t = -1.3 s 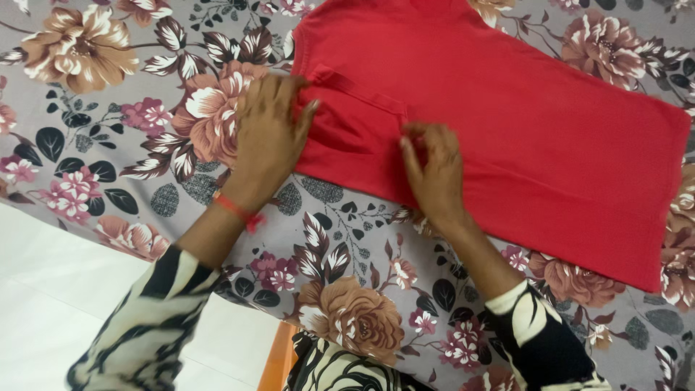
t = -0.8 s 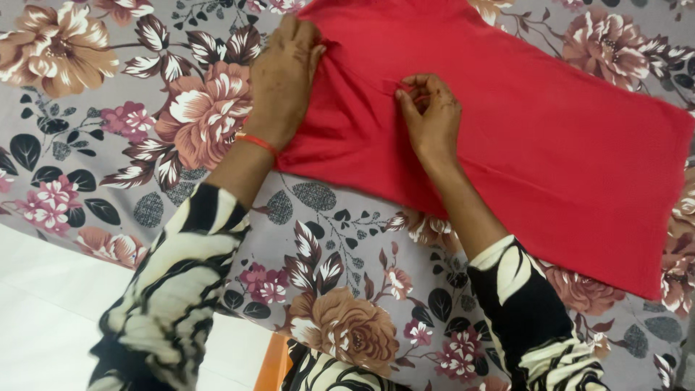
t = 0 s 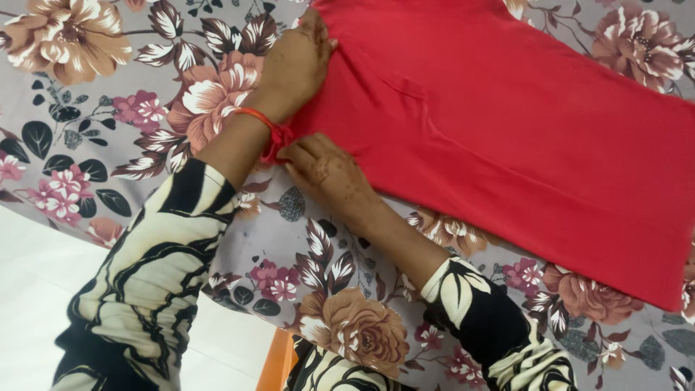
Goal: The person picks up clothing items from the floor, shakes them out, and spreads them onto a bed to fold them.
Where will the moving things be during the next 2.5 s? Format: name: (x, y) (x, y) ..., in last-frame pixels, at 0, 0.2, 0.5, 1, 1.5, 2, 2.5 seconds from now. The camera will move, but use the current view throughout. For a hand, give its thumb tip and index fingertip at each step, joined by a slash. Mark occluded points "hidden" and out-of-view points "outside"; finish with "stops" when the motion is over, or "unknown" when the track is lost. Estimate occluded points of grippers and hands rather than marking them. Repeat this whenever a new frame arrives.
red t-shirt: (491, 133) (490, 132) (493, 131) (499, 143) (504, 143) (502, 145) (480, 134)
left hand: (334, 40)/(315, 30) (335, 48)/(324, 24) (337, 54)/(325, 18) (404, 133)/(396, 78) (398, 132)/(392, 78) (395, 134)/(389, 83) (413, 121)/(405, 84)
right hand: (287, 168)/(282, 152) (285, 166)/(285, 151) (384, 148)/(379, 137) (424, 107)/(432, 95) (474, 177)/(482, 162) (494, 172)/(511, 174) (526, 159)/(538, 169)

